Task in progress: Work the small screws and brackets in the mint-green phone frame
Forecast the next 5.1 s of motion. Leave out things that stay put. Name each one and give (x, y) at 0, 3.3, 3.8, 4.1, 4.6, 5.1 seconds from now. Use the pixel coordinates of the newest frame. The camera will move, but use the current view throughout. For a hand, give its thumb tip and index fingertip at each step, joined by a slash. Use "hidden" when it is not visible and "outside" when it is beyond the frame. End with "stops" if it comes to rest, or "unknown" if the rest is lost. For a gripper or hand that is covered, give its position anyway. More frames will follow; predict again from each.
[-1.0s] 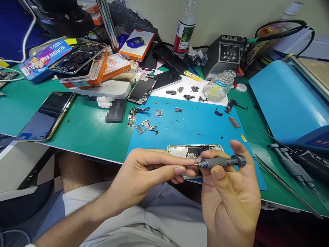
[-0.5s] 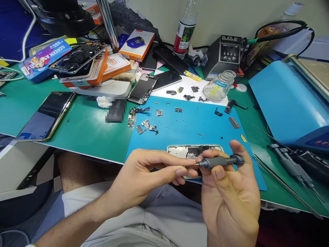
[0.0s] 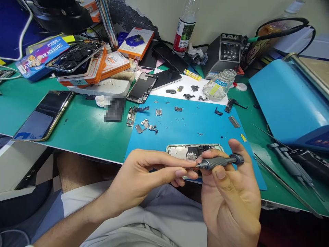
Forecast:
mint-green phone frame: (195, 153) (197, 161) (198, 160) (198, 162) (197, 173) (166, 141)
gray precision screwdriver: (217, 162) hidden hidden (205, 173) (280, 139) (218, 140)
left hand: (191, 170)/(199, 165) (191, 185)/(170, 166) (202, 197)/(172, 164) (195, 191)/(170, 163) (172, 184)/(175, 168) (156, 114)/(162, 107)

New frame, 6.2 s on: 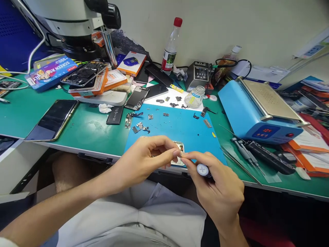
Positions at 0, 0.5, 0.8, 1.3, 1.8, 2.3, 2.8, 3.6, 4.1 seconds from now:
mint-green phone frame: (172, 152) (172, 152) (172, 152) (166, 151) (165, 150) (166, 151) (167, 151) (174, 150) (172, 151)
gray precision screwdriver: (204, 171) (197, 172) (194, 168) (188, 147) (186, 146) (184, 146) (225, 142) (208, 134) (186, 135)
left hand: (188, 149)/(180, 160) (172, 163)/(170, 168) (171, 161)/(170, 166) (173, 158)/(174, 145) (173, 158)/(172, 143) (172, 158)/(173, 143) (173, 163)/(173, 145) (173, 147)/(177, 145) (174, 146)/(175, 145)
right hand: (185, 157)/(184, 156) (179, 163)/(176, 160) (177, 164)/(177, 166) (179, 140)/(178, 141) (176, 141)/(177, 144) (175, 141)/(175, 144) (224, 138)/(239, 121) (204, 130)/(214, 124) (186, 129)/(193, 121)

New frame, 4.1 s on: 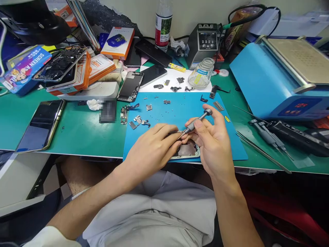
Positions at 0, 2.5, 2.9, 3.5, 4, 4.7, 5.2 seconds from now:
gray precision screwdriver: (194, 124) hidden (201, 152) (198, 153) (199, 154) (199, 149) (203, 150)
left hand: (181, 141)/(182, 138) (189, 154)/(181, 152) (188, 154)/(184, 151) (189, 154)/(189, 146) (188, 158)/(188, 146) stops

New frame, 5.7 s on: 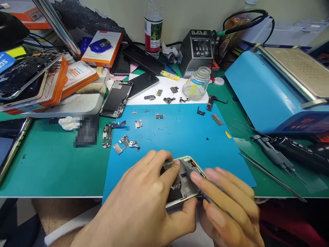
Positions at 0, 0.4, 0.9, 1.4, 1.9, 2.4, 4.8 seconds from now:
mint-green phone frame: (176, 184) (173, 180) (175, 177) (175, 171) (157, 186) (157, 186) hidden
gray precision screwdriver: (198, 184) (198, 188) (271, 177) (240, 147) (188, 150) (190, 151) hidden
left hand: (185, 195)/(182, 177) (181, 191)/(185, 176) (181, 196)/(186, 172) (186, 178)/(181, 164) (164, 169)/(169, 157) (164, 169)/(173, 161) unknown
right hand: (195, 196)/(190, 203) (203, 200)/(194, 199) (261, 173)/(281, 156) (261, 142)/(254, 122) (191, 150)/(197, 121) (190, 150)/(199, 121) unknown

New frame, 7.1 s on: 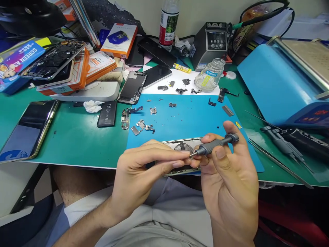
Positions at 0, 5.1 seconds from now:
mint-green phone frame: (177, 155) (189, 169)
gray precision screwdriver: (213, 145) (289, 170)
left hand: (185, 161)/(196, 152) (180, 188)/(178, 154)
right hand: (215, 143)/(226, 123) (304, 164)/(301, 128)

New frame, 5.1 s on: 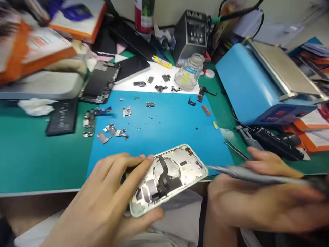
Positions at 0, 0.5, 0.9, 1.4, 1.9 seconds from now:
mint-green phone frame: (166, 178) (161, 189) (157, 165) (159, 155) (137, 173)
gray precision screwdriver: (260, 176) (238, 143) (246, 148) (259, 158) hidden
left hand: (155, 203)/(154, 162) (152, 195)/(131, 132) (170, 133)/(166, 123) (158, 183)/(163, 149) (107, 183)/(116, 175)
right hand: (274, 171)/(271, 132) (232, 142)/(227, 126) (248, 143)/(238, 126) (206, 148)/(199, 139) (239, 137)/(232, 133)

